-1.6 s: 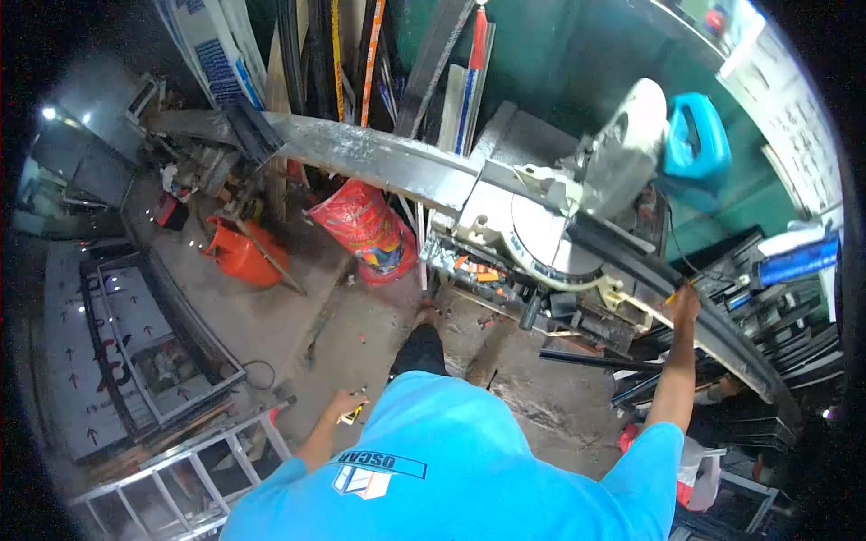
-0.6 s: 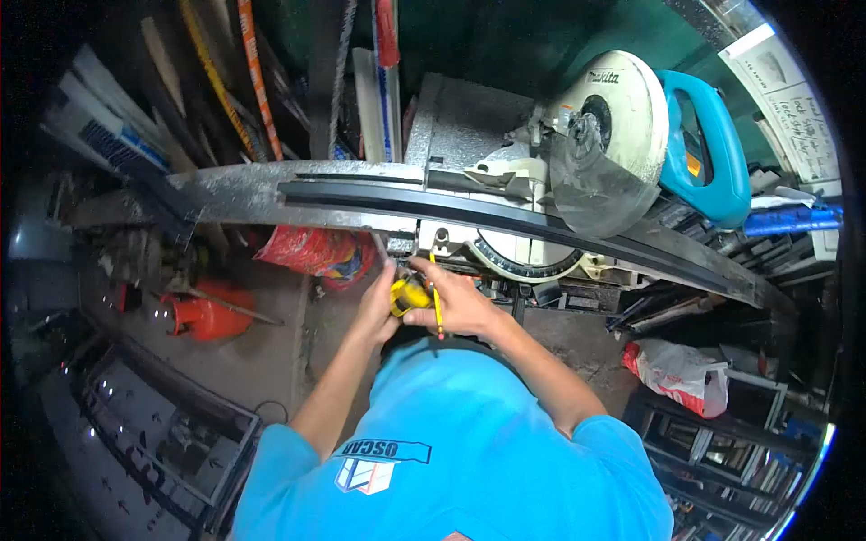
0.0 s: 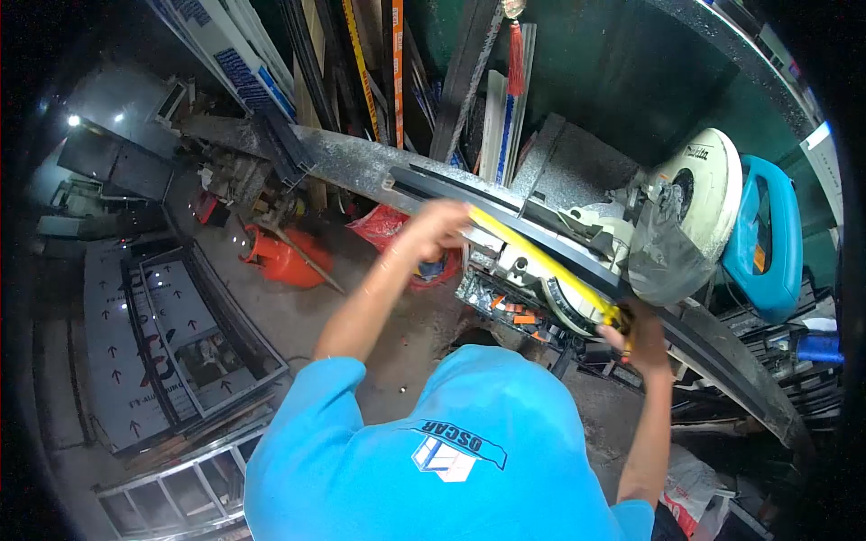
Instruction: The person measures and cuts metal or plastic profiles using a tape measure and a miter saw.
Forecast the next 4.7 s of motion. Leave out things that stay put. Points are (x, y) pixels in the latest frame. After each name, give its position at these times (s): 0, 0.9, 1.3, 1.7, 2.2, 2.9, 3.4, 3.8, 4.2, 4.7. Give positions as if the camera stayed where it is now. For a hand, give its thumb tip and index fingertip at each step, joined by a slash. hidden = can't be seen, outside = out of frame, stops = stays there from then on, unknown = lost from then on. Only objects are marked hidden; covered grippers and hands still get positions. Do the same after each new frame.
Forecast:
yellow and black tape measure: (618, 321) (672, 312) (674, 308) (673, 304) (675, 307) stops
yellow pencil: (628, 346) hidden hidden hidden (676, 348) (632, 305) stops
left hand: (467, 207)/(469, 213) (396, 161)/(388, 161) (558, 252)/(562, 236) (624, 342)/(649, 305) (619, 348)/(641, 320) (620, 350)/(631, 327) stops
right hand: (601, 329)/(617, 305) (665, 313)/(676, 300) (664, 305)/(676, 291) (663, 301)/(676, 285) (668, 298)/(666, 289) (614, 284)/(616, 285) stops

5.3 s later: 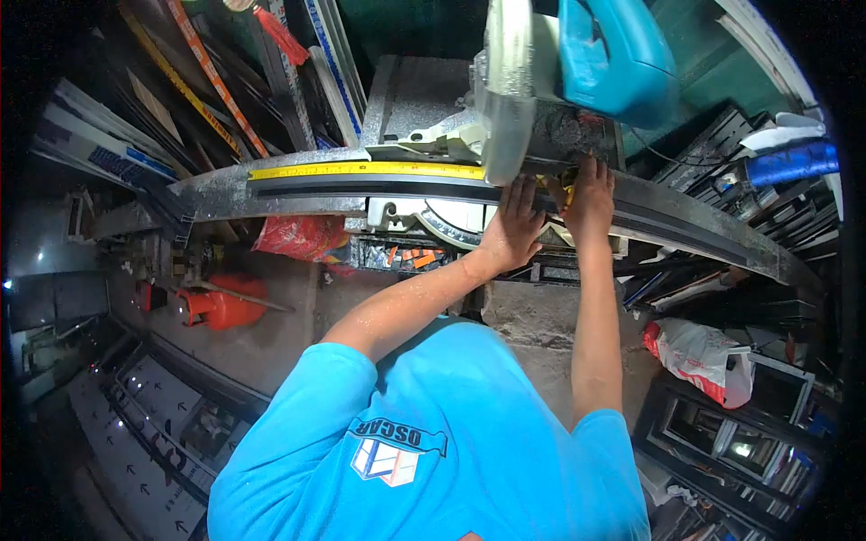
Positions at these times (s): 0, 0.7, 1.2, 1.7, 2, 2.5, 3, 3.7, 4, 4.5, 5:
yellow and black tape measure: (568, 185) (592, 263) (570, 263) (571, 252) stops
yellow pencil: (568, 199) (602, 280) (567, 273) (595, 228) (603, 206) (625, 137) (607, 193) (602, 198) (628, 209) (660, 133) (630, 207)
long black profile: (494, 195) (494, 195) (487, 194) (479, 180) (475, 178) (478, 177) (482, 177) stops
Makita miter saw with teal handle: (541, 70) (541, 70) (541, 70) (541, 70) (541, 70) (526, 132) (522, 151) (520, 152) (520, 154) (526, 134) (519, 154)
left hand: (541, 244)/(542, 212) (385, 235)/(386, 222) (403, 184)/(396, 165) (413, 177)/(406, 160) stops
right hand: (561, 173)/(578, 159) (586, 258)/(603, 248) (559, 251)/(575, 241) (594, 204)/(595, 190) (653, 5)/outside (566, 93)/(595, 111) (563, 144)/(593, 142) (561, 148)/(593, 143) (590, 138)/(594, 142) (604, 79)/(578, 146) (597, 142)/(572, 176)

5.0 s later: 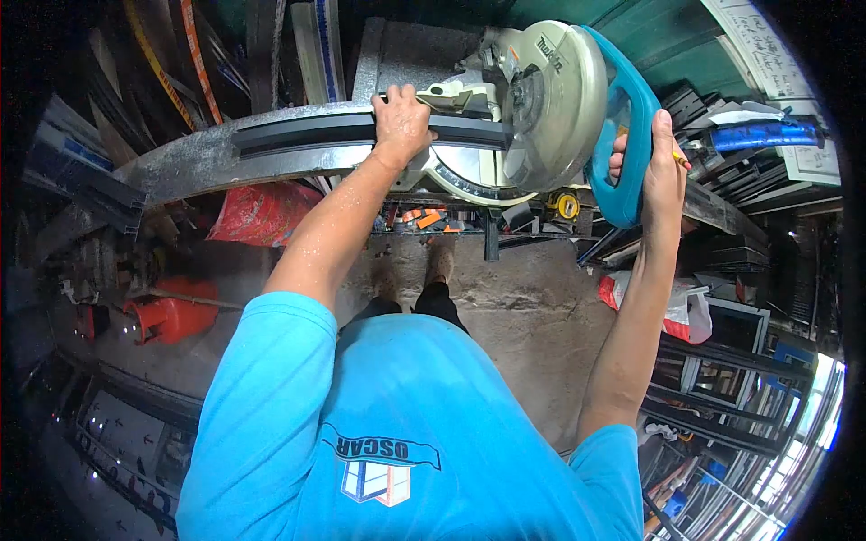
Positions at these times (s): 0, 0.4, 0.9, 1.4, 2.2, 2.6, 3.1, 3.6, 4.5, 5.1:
yellow pencil: (679, 158) (683, 156) (682, 157) (672, 172) (624, 200) (612, 203) (606, 208) (650, 138) (692, 83) (702, 94)
long black profile: (495, 134) (495, 134) (494, 133) (493, 134) (633, 174) stops
short black profile piece: hidden hidden hidden hidden (357, 126) (362, 127) (366, 123) (364, 127) (232, 184) (170, 180)
Makita miter saw with teal handle: (572, 111) (571, 111) (572, 112) (569, 119) (552, 127) (543, 128) (544, 125) (556, 106) (573, 72) (584, 74)
left hand: (431, 136)/(419, 117) (431, 136)/(418, 116) (431, 137)/(418, 116) (432, 136)/(418, 116) (433, 137)/(421, 114) (435, 138)/(419, 116) (433, 137)/(419, 114) (435, 139)/(420, 114) (249, 193)/(259, 182) (173, 183)/(178, 168)
right hand: (663, 112)/(628, 132) (664, 108)/(630, 132) (665, 111)/(630, 132) (660, 122)/(626, 139) (630, 164)/(605, 169) (623, 168)/(601, 178) (616, 177)/(599, 187) (655, 109)/(624, 133) (672, 48)/(652, 64) (672, 56)/(692, 51)

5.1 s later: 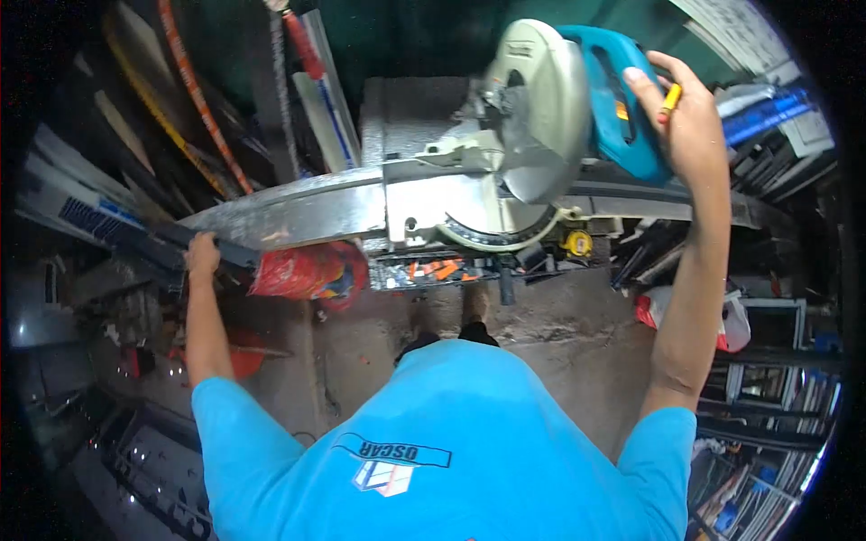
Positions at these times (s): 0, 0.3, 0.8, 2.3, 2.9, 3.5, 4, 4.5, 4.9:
yellow and black tape measure: (578, 243) (578, 243) (578, 243) (561, 244) (500, 255) (591, 196) (586, 188) (583, 178) (583, 174)
yellow pencil: (670, 103) (699, 159) (632, 196) (579, 247) (519, 243) (562, 206) (588, 183) (586, 170) (585, 169)
long black profile: (643, 192) (643, 192) (608, 190) (462, 202) (462, 202) (462, 202) (480, 204) (443, 201) (435, 199)
Makita miter saw with teal handle: (562, 108) (559, 79) stops
left hand: (211, 249)/(213, 235) (236, 245)/(234, 224) (404, 272)/(407, 257) (502, 253)/(500, 250) (465, 244)/(461, 248) (267, 207)/(272, 213) (327, 200)/(313, 181) (332, 215)/(330, 182) (464, 237)/(462, 192)
right hand: (628, 73)/(653, 55) (663, 121)/(671, 97) (632, 183)/(634, 170) (546, 247)/(571, 227) (492, 261)/(515, 241) (580, 202)/(590, 191) (576, 189)/(588, 184) (572, 183)/(581, 173) (569, 173)/(579, 159)

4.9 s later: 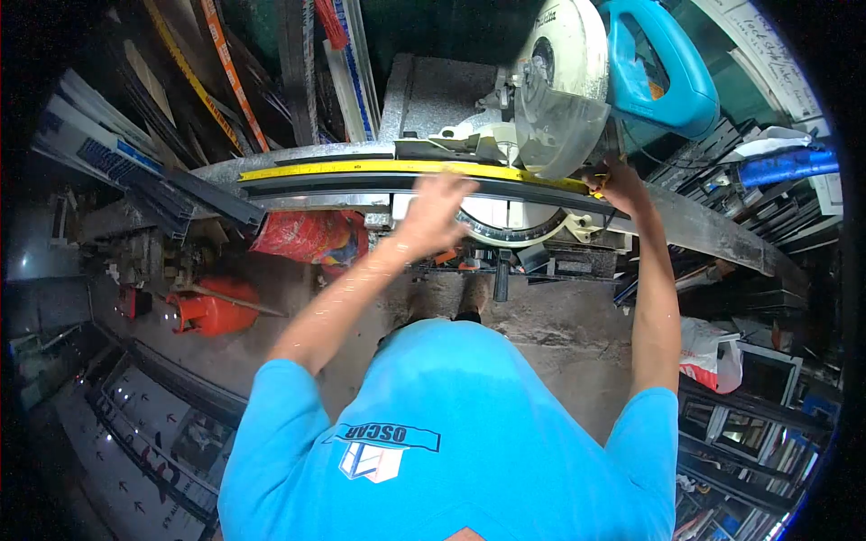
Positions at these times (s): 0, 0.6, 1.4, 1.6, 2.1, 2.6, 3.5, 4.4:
yellow and black tape measure: (599, 184) (606, 186) (606, 186) (606, 186) (606, 186) (606, 186) (601, 189) (597, 258)
yellow pencil: (602, 179) (582, 223) (512, 180) (512, 179) (511, 179) (512, 178) hidden (606, 252)
long black profile: (433, 183) (433, 183) (433, 183) (433, 183) (433, 183) (433, 183) (433, 183) (457, 182)
left hand: (465, 226)/(470, 181) (529, 246)/(546, 210) (551, 242)/(549, 216) (551, 242)/(550, 216) (551, 241)/(549, 209) (550, 242)/(550, 207) (458, 193)/(461, 170) (405, 182)/(406, 157)
right hand: (585, 180)/(598, 167) (553, 194)/(545, 190) (483, 174)/(487, 176) (482, 175)/(486, 177) (481, 173)/(487, 177) (480, 173)/(486, 176) (589, 174)/(606, 164) (588, 249)/(615, 240)

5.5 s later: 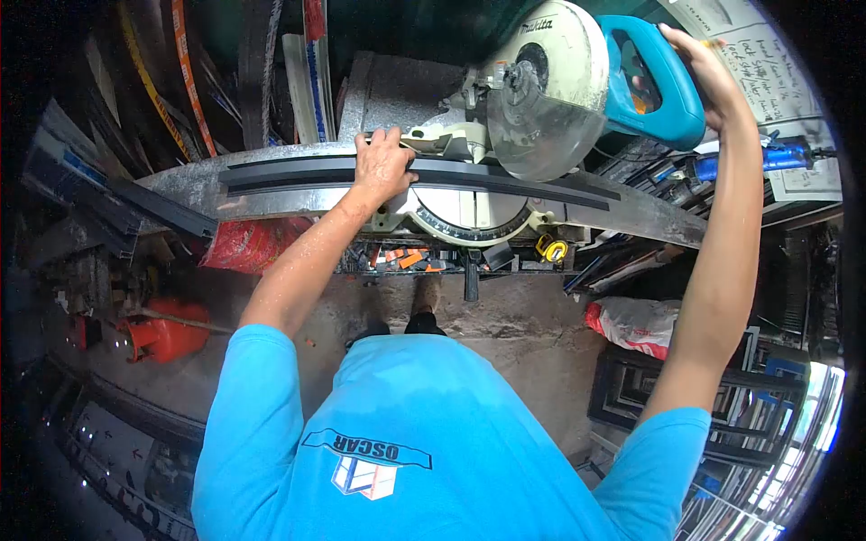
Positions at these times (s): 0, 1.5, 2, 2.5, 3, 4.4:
yellow pencil: (709, 45) (667, 203) (673, 179) (658, 201) (656, 202) (587, 240)
Makita miter saw with teal handle: (575, 88) (555, 154) (559, 146) (554, 154) (552, 156) (528, 167)
right hand: (667, 36)/(651, 52) (647, 151)/(609, 158) (648, 134)/(607, 167) (641, 156)/(600, 182) (642, 158)/(600, 184) (601, 215)/(581, 224)

